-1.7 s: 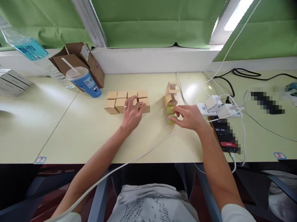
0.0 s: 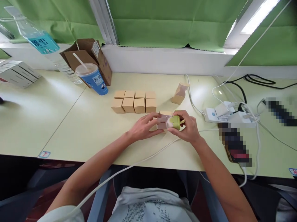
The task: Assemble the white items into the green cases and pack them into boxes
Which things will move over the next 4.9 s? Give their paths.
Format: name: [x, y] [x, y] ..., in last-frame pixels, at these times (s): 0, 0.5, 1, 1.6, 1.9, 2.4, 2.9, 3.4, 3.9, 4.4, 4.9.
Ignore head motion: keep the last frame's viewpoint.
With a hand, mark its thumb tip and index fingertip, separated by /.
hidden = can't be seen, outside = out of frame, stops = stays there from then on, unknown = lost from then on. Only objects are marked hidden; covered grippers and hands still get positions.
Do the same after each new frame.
small kraft box: [162, 122] [164, 121] [165, 121] [163, 119] [165, 89] [161, 98] stops
small kraft box: [179, 95] [179, 95] [179, 95] [179, 95] [179, 95] [179, 95] [188, 97] [164, 117] [161, 118] stops
green-lidded clear case: [174, 122] [164, 123] hidden hidden hidden hidden hidden hidden hidden hidden hidden
green-lidded clear case: [179, 114] [179, 114] [179, 114] [179, 115] [178, 116] [193, 103] [209, 99] [176, 119] [167, 118] [165, 120] hidden
left hand: [164, 131]/[159, 125] [165, 131]/[160, 125] [164, 129]/[160, 123] [160, 124]/[160, 125] [163, 95]/[162, 92] [167, 95]/[169, 91] [185, 102]/[184, 101] [163, 125]/[162, 120] [163, 124]/[159, 117] [163, 124]/[162, 117] [163, 124]/[157, 119]
right hand: [164, 129]/[171, 118] [159, 130]/[165, 116] [165, 125]/[163, 119] [167, 121]/[162, 115] [174, 120]/[172, 109] [193, 101]/[192, 98] [210, 104]/[205, 92] [170, 129]/[177, 113] [163, 121]/[162, 110] [169, 115]/[169, 111] [166, 120]/[160, 117]

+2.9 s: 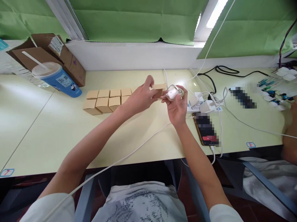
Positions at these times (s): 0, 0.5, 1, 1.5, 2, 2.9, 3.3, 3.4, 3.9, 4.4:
small kraft box: [91, 107] [91, 107] [91, 107] [91, 107] [91, 107] [91, 107] [100, 102] [106, 101] [116, 100] [116, 100]
small kraft box: [92, 95] [92, 95] [92, 95] [92, 95] [92, 95] [92, 95] [100, 93] [107, 92] [116, 91] [116, 91]
small kraft box: [103, 105] [103, 105] [103, 105] [103, 105] [103, 105] [103, 105] [110, 103] [117, 102] [126, 101] [126, 101]
small kraft box: [104, 94] [104, 94] [104, 94] [104, 94] [104, 94] [104, 94] [110, 92] [117, 91] [126, 90] [126, 90]
small kraft box: [115, 104] [115, 104] [115, 104] [115, 104] [115, 104] [115, 104] [122, 104] [129, 102] [136, 101] [136, 101]
small kraft box: [115, 93] [115, 93] [115, 93] [115, 93] [115, 93] [115, 93] [120, 92] [127, 91] [136, 91] [136, 91]
small kraft box: [126, 92] [126, 92] [126, 92] [126, 92] [126, 92] [126, 92] [130, 92] [138, 91] [145, 91] [145, 91]
small kraft box: [122, 104] [122, 104] [122, 104] [122, 104] [122, 104] [122, 104] [130, 104] [137, 102] [146, 101] [146, 101]
small kraft box: [136, 96] [134, 96] [134, 96] [134, 96] [134, 96] [134, 96] [138, 92] [146, 90] [155, 91] [155, 91]
small kraft box: [159, 92] [139, 115] [137, 115] [140, 118] [138, 116] [144, 104] [143, 101] [149, 101] [156, 101] [156, 101]
green-lidded clear case: [174, 93] [146, 115] [141, 114] [141, 117] hidden hidden hidden hidden hidden hidden
left hand: [156, 98]/[156, 96] [139, 122]/[137, 117] [139, 121]/[134, 115] [139, 121]/[137, 114] [139, 121]/[132, 117] [91, 115]/[71, 92] [111, 108]/[102, 91] [117, 107]/[107, 90] [118, 107]/[117, 108] [133, 120]/[129, 125]
right hand: [174, 98]/[173, 86] [141, 126]/[146, 109] [138, 119]/[134, 108] [142, 112]/[143, 108] [140, 117]/[134, 115] [138, 113]/[145, 86] [135, 111]/[143, 84] [142, 109]/[150, 84] [157, 97]/[156, 92] [137, 115]/[135, 114]

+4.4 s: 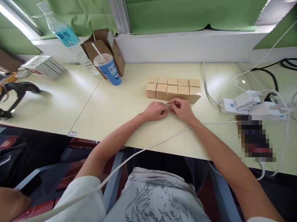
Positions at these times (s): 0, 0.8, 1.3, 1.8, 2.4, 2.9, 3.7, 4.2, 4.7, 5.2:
small kraft box: [151, 90] [151, 90] [150, 89] [150, 88] [150, 87] [150, 87] [163, 95] [193, 80] [153, 64] [156, 65]
green-lidded clear case: hidden hidden hidden hidden hidden hidden hidden [178, 105] [168, 106] [167, 103]
left hand: [165, 111]/[161, 114] [166, 111]/[160, 114] [158, 98]/[145, 73] unknown
right hand: [172, 105]/[168, 105] [174, 106]/[174, 107] [174, 106]/[173, 108] [189, 92]/[208, 75] [193, 89]/[203, 76] [171, 107]/[167, 108] [180, 92]/[172, 94] [178, 93]/[170, 98] [163, 111]/[158, 101] [177, 101]/[170, 98]

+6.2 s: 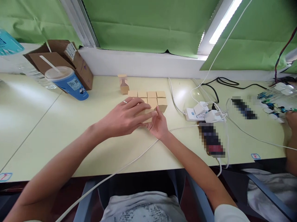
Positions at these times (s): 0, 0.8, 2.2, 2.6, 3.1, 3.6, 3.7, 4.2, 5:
small kraft box: [147, 115] [124, 83] [130, 79] stops
small kraft box: [132, 104] [132, 104] [143, 116] [154, 102] [116, 92] [127, 68] stops
small kraft box: [133, 94] [133, 94] [133, 94] [133, 94] [133, 94] [133, 94] [133, 94] [128, 87] [146, 110]
green-lidded clear case: hidden [149, 116] hidden [143, 123] stops
green-lidded clear case: hidden hidden hidden [153, 117] [158, 110] [152, 120] stops
left hand: [145, 120]/[157, 114] [126, 91]/[119, 87] [143, 121]/[152, 115] [154, 103]/[163, 103] [119, 98]/[114, 90] [129, 87]/[125, 79] [125, 90]/[123, 81] [131, 98]/[130, 83] [146, 115]/[152, 112]
right hand: [154, 105]/[148, 108] [140, 118]/[145, 111] [157, 101]/[148, 108] [160, 99]/[149, 108] [152, 115]/[154, 106] [153, 116]/[152, 111] [158, 108]/[156, 109] [152, 112]/[151, 104] [163, 99]/[145, 105]

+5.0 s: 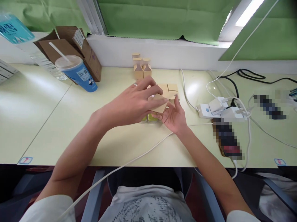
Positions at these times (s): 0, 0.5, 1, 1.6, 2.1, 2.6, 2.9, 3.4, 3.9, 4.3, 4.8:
small kraft box: [138, 70] [138, 70] [138, 70] [138, 70] [138, 70] [138, 70] [138, 70] [138, 70] [143, 62] stops
small kraft box: [160, 102] [131, 78] [139, 70] [140, 68] [140, 68] [140, 68] [140, 68] [140, 68] [148, 67] stops
small kraft box: [152, 97] [152, 97] [152, 97] [150, 99] [157, 101] [163, 97] [148, 68] [141, 76] [153, 75] stops
green-lidded clear case: hidden [178, 100] [171, 113] stops
green-lidded clear case: hidden hidden hidden hidden hidden hidden [171, 103] [191, 97] [188, 99] [181, 110] [182, 111]
left hand: [158, 108]/[165, 105] [132, 87]/[127, 77] [140, 80]/[132, 69] [151, 104]/[154, 96] [162, 113]/[169, 87] [163, 106]/[170, 91] [145, 85]/[142, 48] [143, 86]/[134, 73] [153, 85]/[142, 65] [145, 98]/[148, 83] [154, 91]/[153, 74]
right hand: [178, 91]/[156, 98] [168, 106]/[174, 98] [169, 120]/[165, 109] [165, 104]/[161, 107] [158, 106]/[162, 94] [181, 90]/[164, 92] [178, 92]/[168, 95] [193, 87]/[187, 92] [180, 98]/[179, 101] [175, 105]/[177, 112] [155, 91]/[158, 79]

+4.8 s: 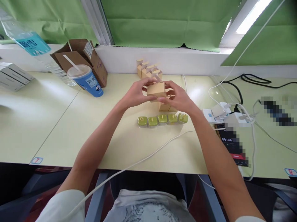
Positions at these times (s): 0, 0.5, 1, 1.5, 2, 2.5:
small kraft box: [156, 91] [154, 94] [155, 97] [147, 82] [137, 84] [141, 75]
green-lidded clear case: hidden hidden hidden [154, 105] [148, 103] [148, 111]
left hand: [157, 98]/[156, 81] [154, 104]/[169, 86] [152, 105]/[168, 86] [156, 94]/[160, 62] [139, 92]/[134, 85] [142, 83]/[140, 77]
right hand: [158, 99]/[161, 86] [169, 81]/[152, 91] [162, 86]/[146, 97] [158, 87]/[149, 95] [147, 108]/[144, 105] [150, 100]/[148, 101]

